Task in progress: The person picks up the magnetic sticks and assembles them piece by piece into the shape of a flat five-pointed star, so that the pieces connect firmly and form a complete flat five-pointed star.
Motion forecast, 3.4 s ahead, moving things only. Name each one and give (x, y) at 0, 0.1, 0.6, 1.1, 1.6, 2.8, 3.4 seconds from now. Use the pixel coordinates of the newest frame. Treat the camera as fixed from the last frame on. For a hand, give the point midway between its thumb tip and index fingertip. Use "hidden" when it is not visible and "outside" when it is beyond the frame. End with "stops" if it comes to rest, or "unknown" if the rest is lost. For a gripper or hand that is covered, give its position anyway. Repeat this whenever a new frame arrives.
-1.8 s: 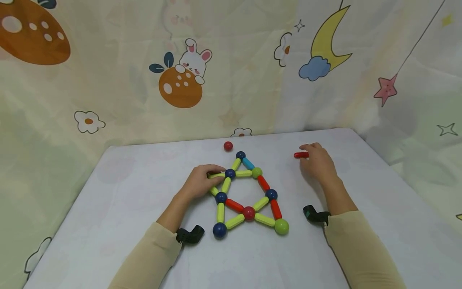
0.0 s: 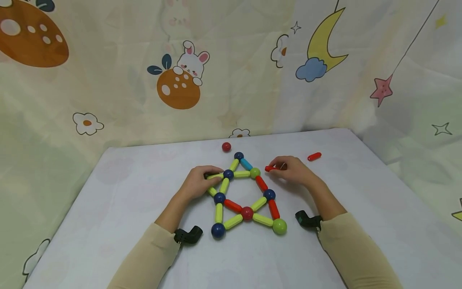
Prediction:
right hand: (272, 171) (271, 172) (268, 173) (268, 174) (272, 173) (319, 155) (315, 162)

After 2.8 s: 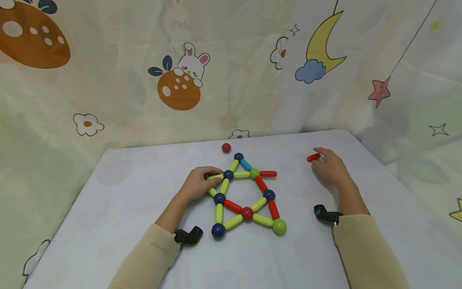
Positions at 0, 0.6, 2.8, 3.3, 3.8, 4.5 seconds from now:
red magnetic stick: (313, 157) (312, 161) (286, 179) (281, 185) stops
right hand: (318, 156) (314, 162) (289, 177) (284, 184) (281, 182) (283, 172)

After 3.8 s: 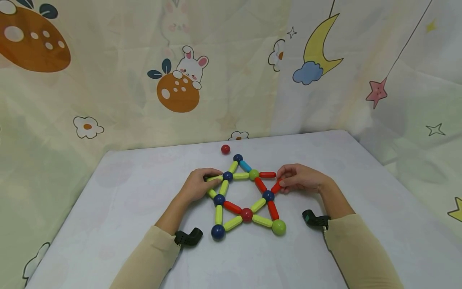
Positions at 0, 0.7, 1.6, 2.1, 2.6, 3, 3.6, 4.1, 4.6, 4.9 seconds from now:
red magnetic ball: (225, 149) (225, 149) (225, 149) (225, 149) (225, 149) (225, 149) (225, 149) (227, 144) (228, 138) (232, 135)
right hand: (280, 182) (282, 172) (269, 144) (252, 137) (236, 136) (230, 140) (226, 148) (228, 144) (229, 137) (233, 135)

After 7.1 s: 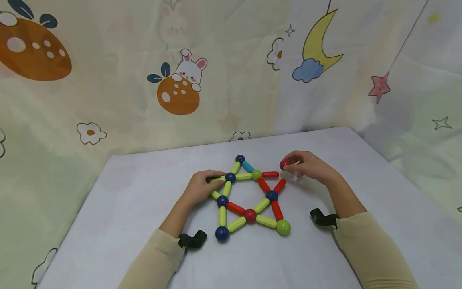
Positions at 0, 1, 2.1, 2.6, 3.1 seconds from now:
red magnetic ball: (284, 165) (286, 176) (283, 175) stops
right hand: (285, 166) (286, 177) (282, 177) (282, 176) (282, 172)

